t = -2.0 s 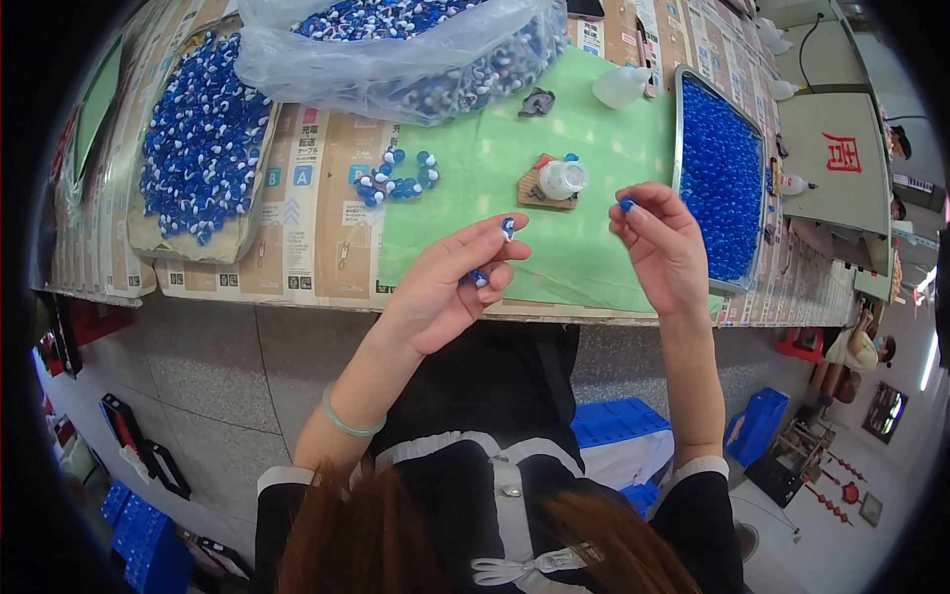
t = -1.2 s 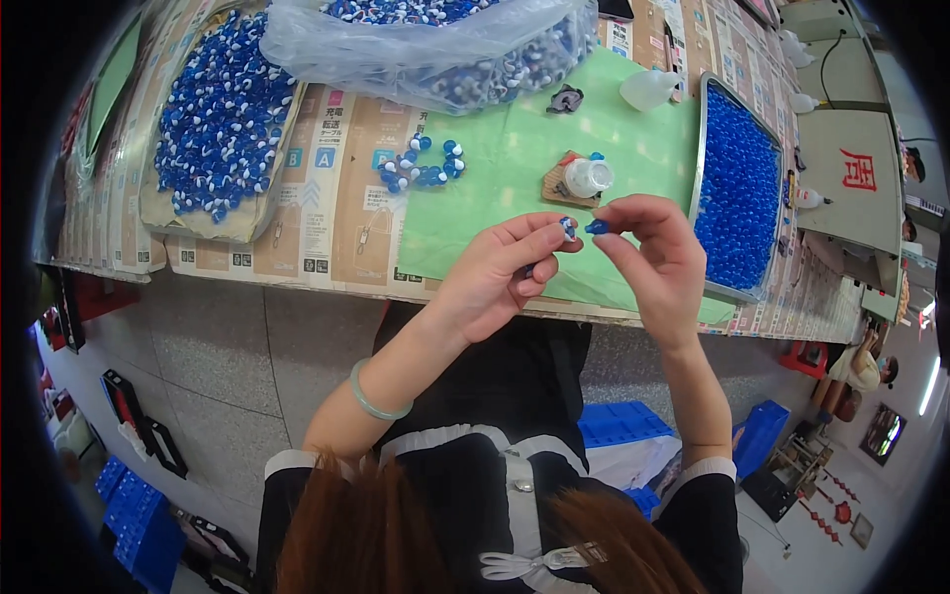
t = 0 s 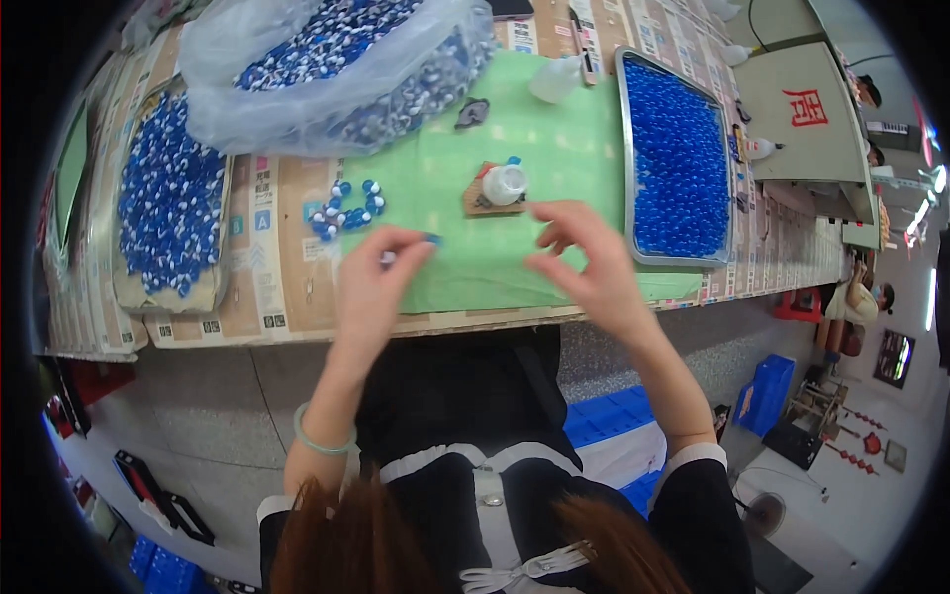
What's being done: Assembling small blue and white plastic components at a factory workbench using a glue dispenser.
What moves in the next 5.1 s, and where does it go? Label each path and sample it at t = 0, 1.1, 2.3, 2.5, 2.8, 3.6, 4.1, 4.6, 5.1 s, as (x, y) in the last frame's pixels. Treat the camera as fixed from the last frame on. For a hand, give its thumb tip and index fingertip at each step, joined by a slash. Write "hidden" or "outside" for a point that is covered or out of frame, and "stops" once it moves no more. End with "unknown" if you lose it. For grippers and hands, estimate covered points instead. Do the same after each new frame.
blue and white plastic piece: (429, 239) (352, 256) stops
translucent blue cap: (436, 241) (359, 258) stops
blue and white plastic piece: hidden (456, 256) (458, 234) (462, 238) (479, 228) (502, 255) (496, 265) (474, 272) (469, 272)
translucent blue cap: hidden (576, 231) (541, 175) (536, 189) (528, 213) (518, 258) (510, 268) (489, 276) (480, 276)
left hand: (424, 249)/(420, 243) (442, 228)/(480, 236) (442, 235)/(471, 221) (448, 238)/(473, 226) (467, 237)/(484, 226) (492, 262)/(497, 261) (488, 276)/(489, 274) (463, 284)/(467, 280) (454, 275)/(456, 266)
right hand: (547, 250)/(547, 219) (590, 234)/(573, 213) (553, 180)/(550, 166) (542, 177)/(534, 165) (541, 218)/(535, 200) (531, 264)/(523, 250) (517, 279)/(512, 266) (496, 288)/(492, 269) (514, 288)/(511, 259)

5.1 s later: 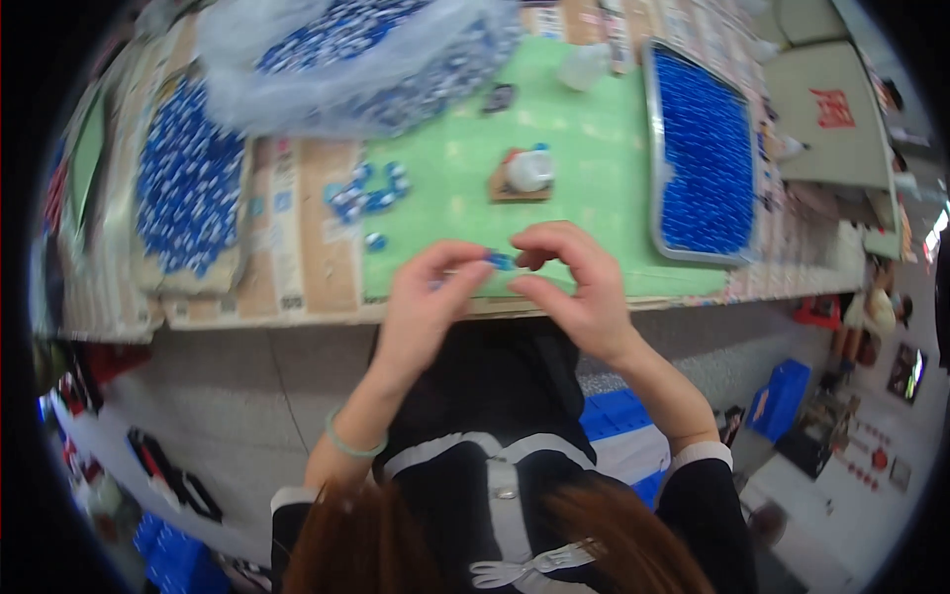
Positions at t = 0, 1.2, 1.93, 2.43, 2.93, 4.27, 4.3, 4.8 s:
blue and white plastic piece: hidden (490, 248) (487, 230) (501, 225) (514, 239) hidden hidden hidden
translucent blue cap: hidden (644, 183) (569, 163) (548, 206) (522, 244) hidden hidden hidden
blue and white plastic piece: hidden hidden hidden hidden (457, 261) (493, 254) (499, 255) (490, 248)
translucent blue cap: hidden hidden hidden hidden hidden (642, 186) (639, 191) (605, 188)
left hand: (477, 261)/(479, 252) (481, 234)/(506, 221) (474, 228)/(499, 215) (484, 227)/(504, 219) (504, 246)/(509, 244) (488, 246)/(516, 234) (490, 248)/(517, 234) (481, 250)/(497, 228)
right hand: (538, 277)/(536, 247) (662, 189)/(650, 168) (580, 171)/(575, 146) (563, 213)/(559, 190) (533, 251)/(533, 237) (663, 189)/(651, 168) (658, 193)/(645, 172) (623, 194)/(607, 171)

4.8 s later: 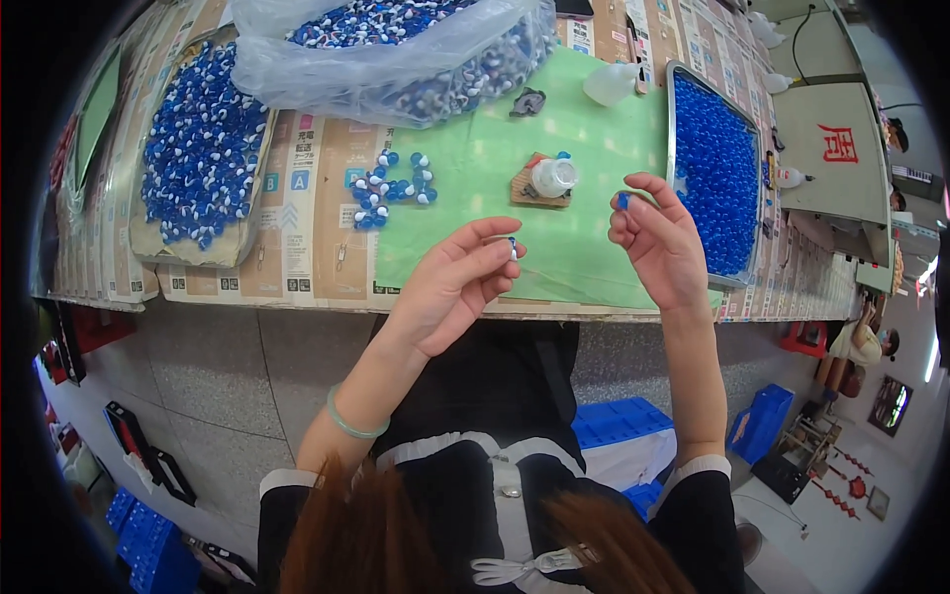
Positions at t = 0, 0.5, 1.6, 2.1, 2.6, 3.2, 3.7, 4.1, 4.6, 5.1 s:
blue and white plastic piece: (512, 248) (493, 237) (535, 230) (541, 236) (543, 251) (447, 227) (388, 197) stops
translucent blue cap: (623, 200) (602, 179) (550, 231) (553, 240) (553, 259) (458, 227) (393, 193) stops
handful of blue and white pieces: hidden hidden hidden hidden hidden hidden hidden (350, 17) (352, 14) (368, 7)
left hand: (500, 249)/(515, 230) (489, 246)/(502, 225) (521, 240)/(533, 224) (530, 244)/(539, 231) (529, 257)/(537, 261) (415, 187)/(418, 155) (408, 23)/(388, 3) outside outside outside
right hand: (637, 207)/(624, 185) (613, 185)/(605, 164) (562, 242)/(559, 225) (566, 252)/(556, 233) (561, 269)/(555, 252) (466, 236)/(468, 220) (450, 281)/(443, 252) (583, 301)/(584, 281) (687, 179)/(691, 170) (703, 179)/(703, 164)

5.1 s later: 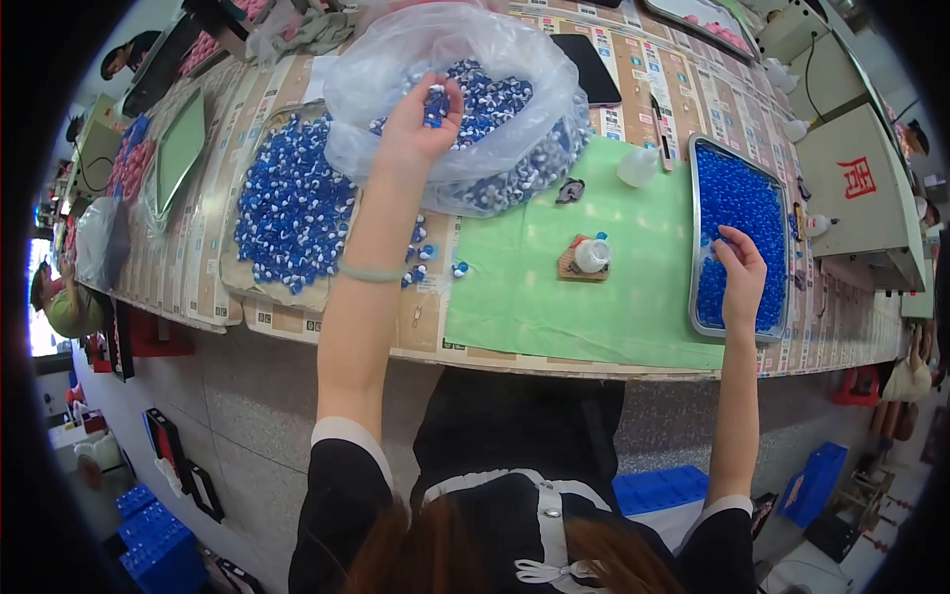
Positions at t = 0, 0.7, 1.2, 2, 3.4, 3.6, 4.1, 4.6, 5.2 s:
handful of blue and white pieces: (436, 105) (433, 102) (512, 313) (531, 339) (538, 338) (537, 316) (539, 321) (435, 284) (530, 329)
blue and white plastic piece: hidden hidden hidden (551, 307) (569, 298) (577, 303) (584, 312) hidden hidden
translucent blue cap: hidden (700, 249) (648, 292) (627, 311) (589, 300) (584, 307) (593, 317) hidden hidden
left hand: (425, 77)/(442, 80) (425, 71)/(448, 74) (516, 262)/(543, 276) (543, 297)/(554, 304) (561, 300)/(572, 295) (566, 309)/(573, 305) (575, 315)/(573, 317) (470, 274)/(466, 266) (539, 283)/(565, 291)
right hand: (725, 244)/(724, 230) (711, 254)/(708, 242) (660, 295)/(652, 280) (639, 315)/(629, 298) (601, 307)/(598, 292) (596, 315)/(594, 303) (594, 326)/(596, 315) (696, 275)/(699, 264) (692, 275)/(688, 262)

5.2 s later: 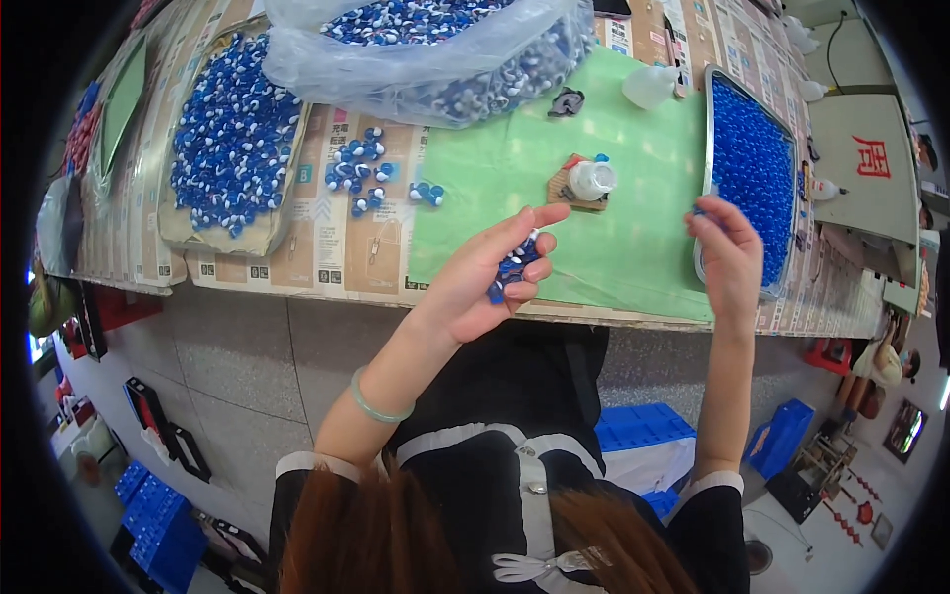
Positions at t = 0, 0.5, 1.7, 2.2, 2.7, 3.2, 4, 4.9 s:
handful of blue and white pieces: (512, 267) (515, 280) (505, 278) (521, 269) (515, 255) (518, 259) (523, 269) (388, 212)
blue and white plastic piece: (533, 236) (545, 240) (538, 234) (566, 232) (570, 243) (572, 250) (582, 261) hidden
translucent blue cap: (699, 211) (637, 241) (609, 180) (586, 233) (581, 249) (582, 255) (590, 270) hidden
left hand: (524, 210)/(556, 222) (535, 227)/(561, 234) (526, 229)/(549, 220) (554, 237)/(573, 225) (559, 254)/(561, 247) (563, 262)/(564, 254) (571, 270)/(571, 267) (432, 200)/(427, 177)
right hand: (704, 217)/(701, 201) (652, 247)/(638, 222) (626, 183)/(623, 170) (598, 245)/(593, 221) (591, 258)/(585, 242) (589, 265)/(583, 246) (594, 283)/(592, 268) (708, 229)/(712, 216)

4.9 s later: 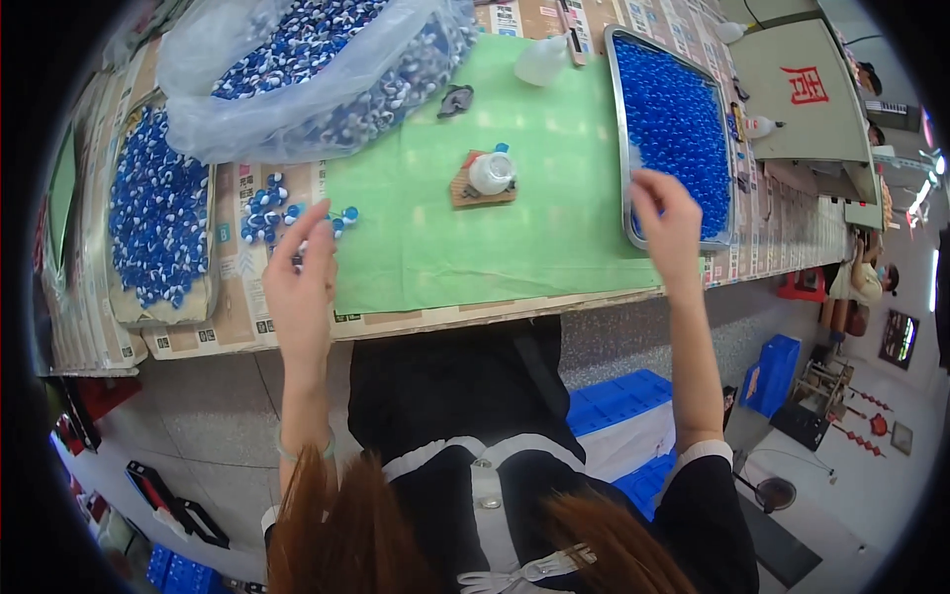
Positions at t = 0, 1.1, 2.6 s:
handful of blue and white pieces: (300, 257) (416, 293) (424, 281)
translucent blue cap: hidden (582, 211) (487, 268)
left hand: (337, 235)/(331, 212) (419, 236)/(441, 236) (470, 272)/(464, 271)
right hand: (631, 193)/(634, 180) (594, 217)/(582, 193) (500, 274)/(493, 262)

